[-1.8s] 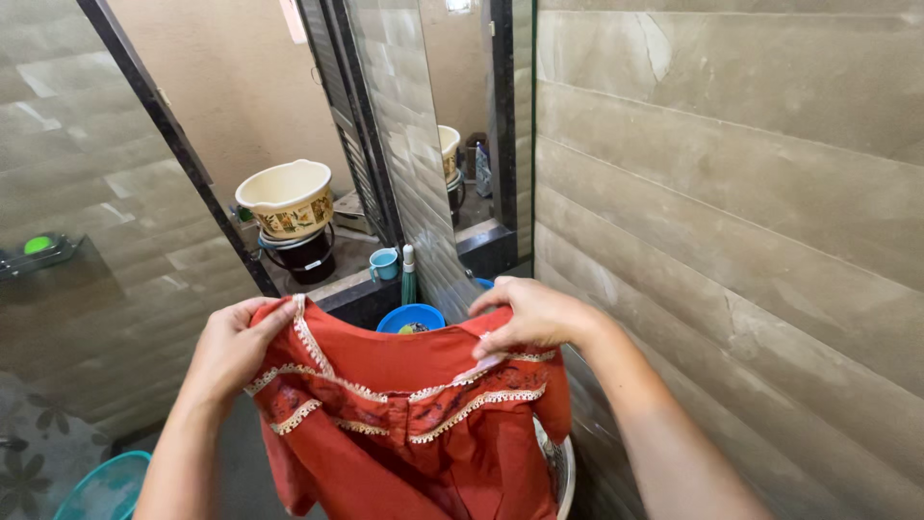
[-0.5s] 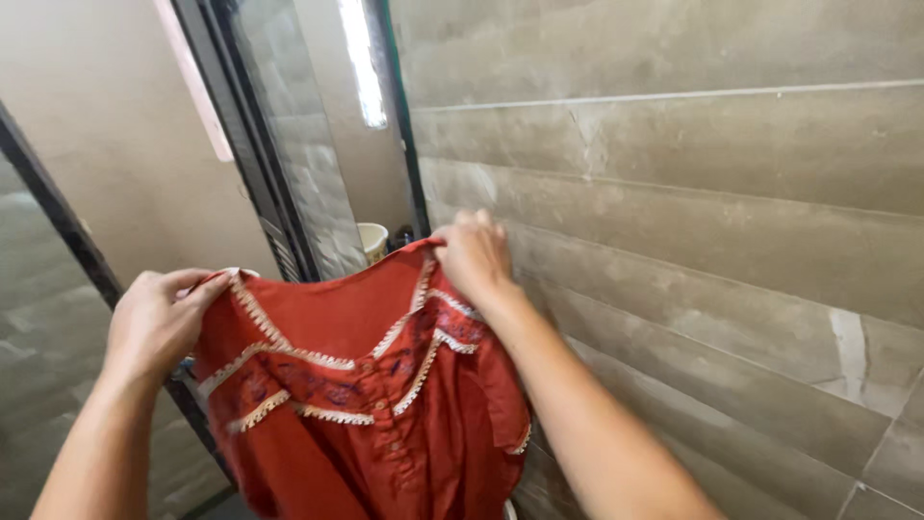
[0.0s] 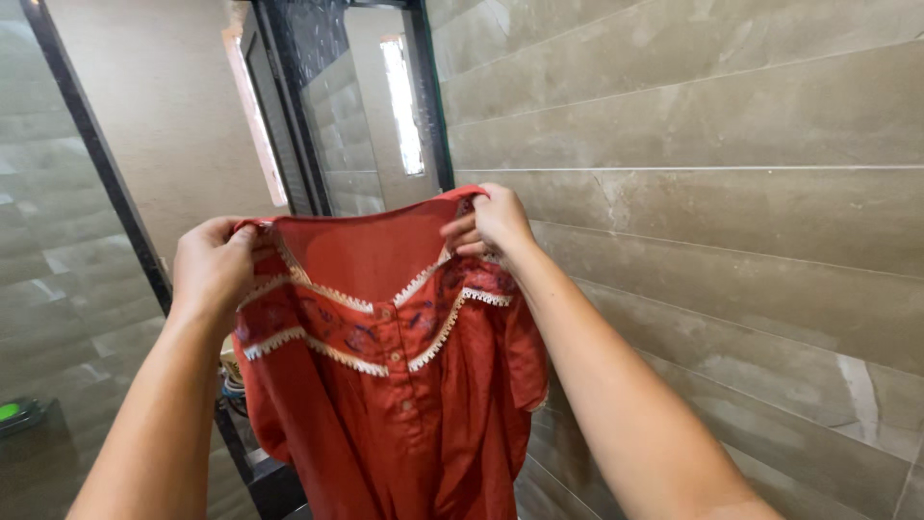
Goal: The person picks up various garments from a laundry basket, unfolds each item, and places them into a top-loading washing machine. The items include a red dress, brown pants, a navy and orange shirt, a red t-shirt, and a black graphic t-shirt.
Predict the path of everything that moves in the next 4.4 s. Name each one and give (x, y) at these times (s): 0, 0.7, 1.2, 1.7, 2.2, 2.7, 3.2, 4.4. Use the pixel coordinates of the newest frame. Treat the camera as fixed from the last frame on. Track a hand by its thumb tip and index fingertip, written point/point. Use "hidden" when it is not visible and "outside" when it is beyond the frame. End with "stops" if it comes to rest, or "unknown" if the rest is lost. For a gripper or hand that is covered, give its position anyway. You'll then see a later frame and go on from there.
red dress with lace trim: (390, 376) (337, 384) (304, 398) (260, 424) (100, 478) outside outside hidden
left hand: (252, 226)/(268, 224) (157, 241)/(153, 214) (102, 264)/(94, 230) (25, 301)/(15, 239) outside outside unknown
right hand: (479, 200)/(459, 196) (421, 175)/(401, 170) (390, 183)/(369, 166) (329, 213)/(314, 174) (209, 236)/(179, 174) outside outside unknown

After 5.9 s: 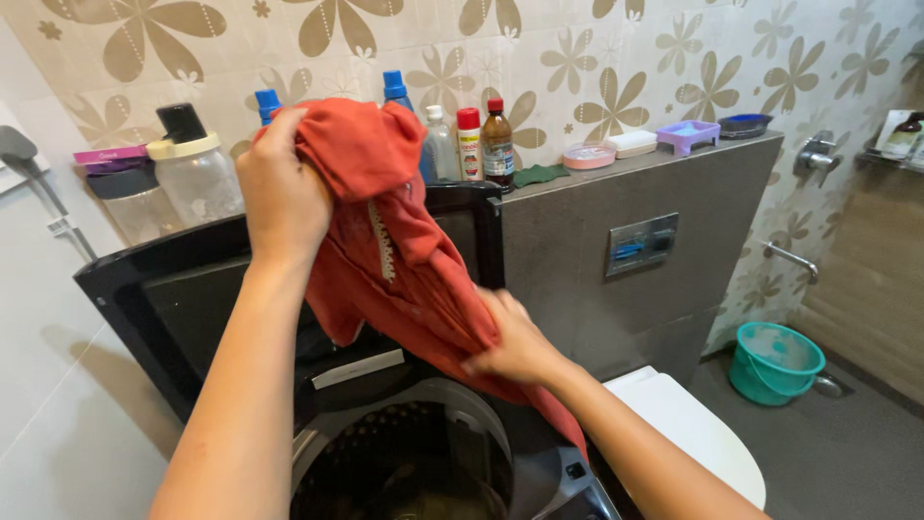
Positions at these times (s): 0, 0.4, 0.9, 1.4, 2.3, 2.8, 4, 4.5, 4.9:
red dress with lace trim: (404, 260) (391, 309) (402, 299) (313, 268) (295, 287) (336, 345) (350, 412) (340, 413) (358, 422)
left hand: (297, 149)/(310, 107) (280, 184)/(269, 159) (319, 264)/(310, 241) (296, 242)/(296, 221) (205, 237)/(191, 213) (279, 285)/(265, 277) (339, 340)/(321, 319) (242, 312)/(252, 299) (266, 338)/(271, 327)
right hand: (467, 371)/(470, 287) (524, 319)/(510, 308) (405, 172)/(387, 167) (300, 128)/(268, 122) (319, 158)/(304, 162) (353, 222)/(338, 223) (358, 340)/(358, 311) (401, 311)/(400, 306) (418, 320)/(424, 313)

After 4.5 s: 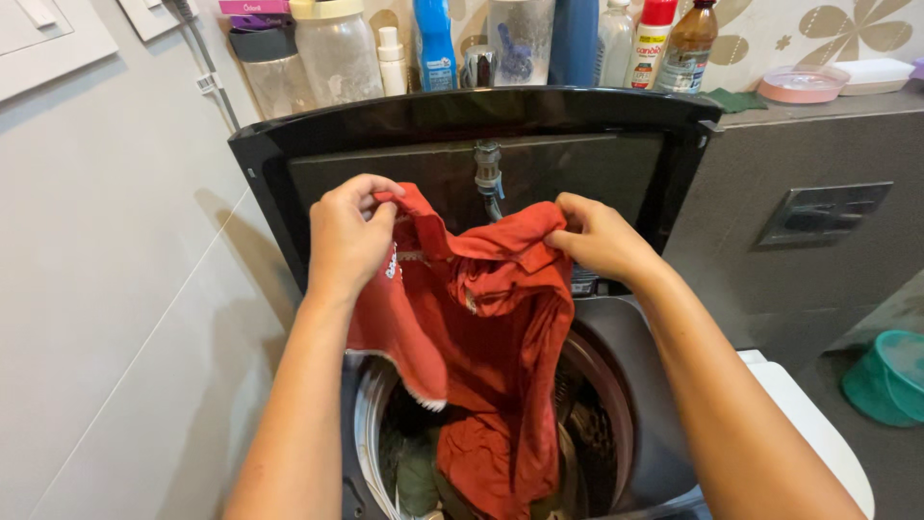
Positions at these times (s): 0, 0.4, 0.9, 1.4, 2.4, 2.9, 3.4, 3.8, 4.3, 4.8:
red dress with lace trim: (476, 339) (485, 350) (490, 383) (507, 430) (508, 453) (550, 469) (550, 469) (550, 469) (550, 469) hidden
left hand: (387, 202)/(399, 190) (401, 237)/(407, 226) (427, 306)/(430, 299) (439, 399)/(444, 391) (474, 383)/(465, 367) (535, 356)/(484, 311) (690, 385)/(637, 318) (922, 415)/(888, 325) outside outside
right hand: (551, 238)/(551, 232) (561, 252)/(570, 246) (546, 319)/(552, 305) (533, 397)/(532, 385) (532, 403)/(521, 362) (597, 372)/(608, 318) (782, 424)/(827, 354) outside outside unknown

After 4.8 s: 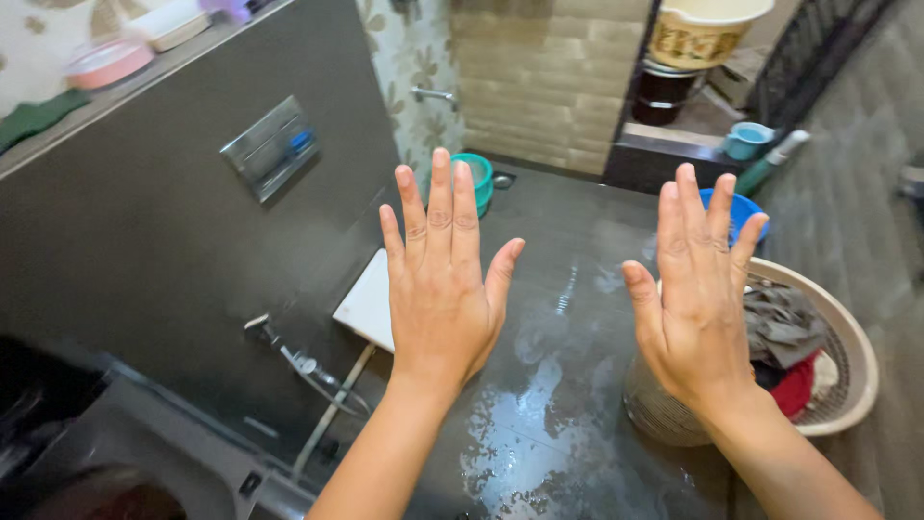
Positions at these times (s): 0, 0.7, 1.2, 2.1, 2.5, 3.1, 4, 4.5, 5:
brown pants: (780, 325) (780, 325) (780, 325) (780, 325) (780, 325) (780, 325) (756, 336) (734, 341) (771, 305)
left hand: (517, 246)/(458, 168) (739, 231)/(716, 143) (869, 219)/(858, 141) (807, 276)/(800, 231) (786, 271)/(777, 230) (725, 299)/(711, 273) (730, 322)/(717, 317) (728, 319)/(715, 323) (733, 284)/(745, 305)
right hand: (628, 266)/(673, 186) (905, 282)/outside outside (862, 319)/(904, 284) (786, 328)/(820, 304) (825, 348)/(823, 347) (804, 391)/(852, 375) (781, 341)/(789, 338) (755, 332)/(754, 329)

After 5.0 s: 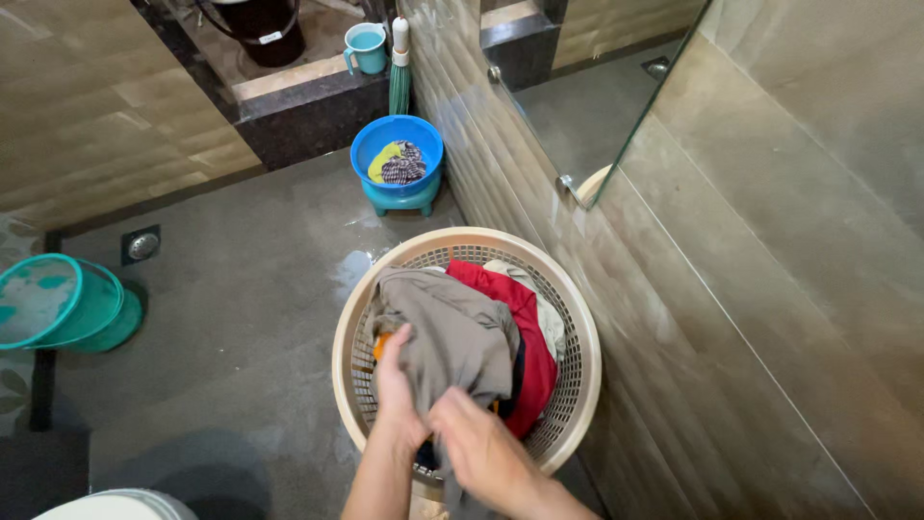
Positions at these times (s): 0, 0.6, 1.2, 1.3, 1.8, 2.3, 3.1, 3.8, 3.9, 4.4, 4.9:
brown pants: (450, 347) (440, 383) (446, 393) (454, 390) (470, 402) (477, 364) (459, 392) (478, 390) (480, 390) (441, 394) (432, 376)
left hand: (408, 335)/(439, 335) (400, 388)/(446, 362) (477, 394)/(441, 326) (475, 401)/(454, 346) (451, 402)/(454, 380) (412, 361)/(406, 349) (432, 419)/(424, 397) (454, 411)/(456, 415) (423, 389)/(420, 397) (329, 326)/(320, 338) (325, 327)/(334, 313)
right hand: (442, 426)/(439, 421) (487, 323)/(464, 340) (485, 340)/(478, 327) (505, 344)/(497, 325) (546, 333)/(524, 322) (583, 288)/(571, 266) (512, 369)/(516, 353) (547, 287)/(548, 273) (550, 279)/(545, 266) (533, 311)/(525, 301) (542, 264)/(529, 252)

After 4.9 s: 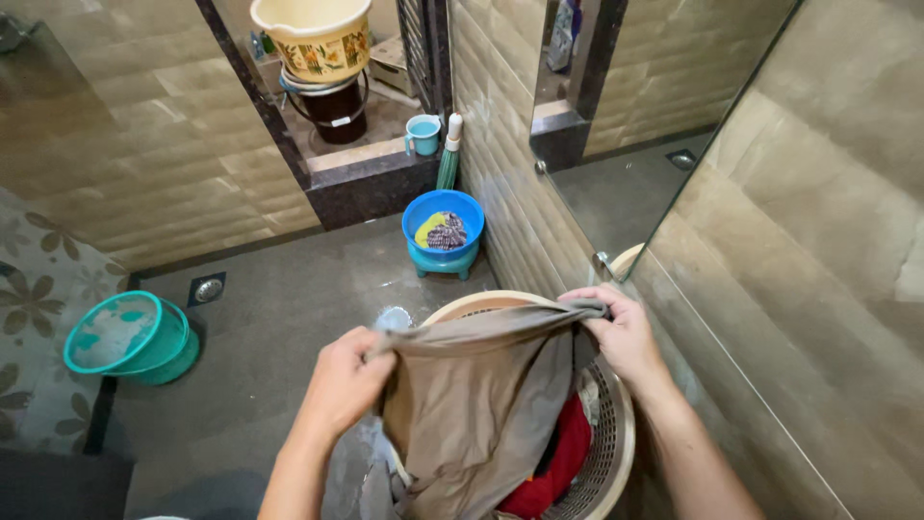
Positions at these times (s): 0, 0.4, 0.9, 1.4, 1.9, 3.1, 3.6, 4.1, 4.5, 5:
brown pants: (476, 412) (453, 374) (377, 344) (284, 415) outside hidden hidden hidden hidden hidden
left hand: (388, 360)/(394, 348) (332, 295)/(347, 289) (155, 202)/(192, 206) outside unknown
right hand: (578, 315)/(567, 304) (571, 271)/(566, 257) (515, 229)/(509, 208) (488, 180)/(492, 176) (462, 94)/(496, 95) unknown

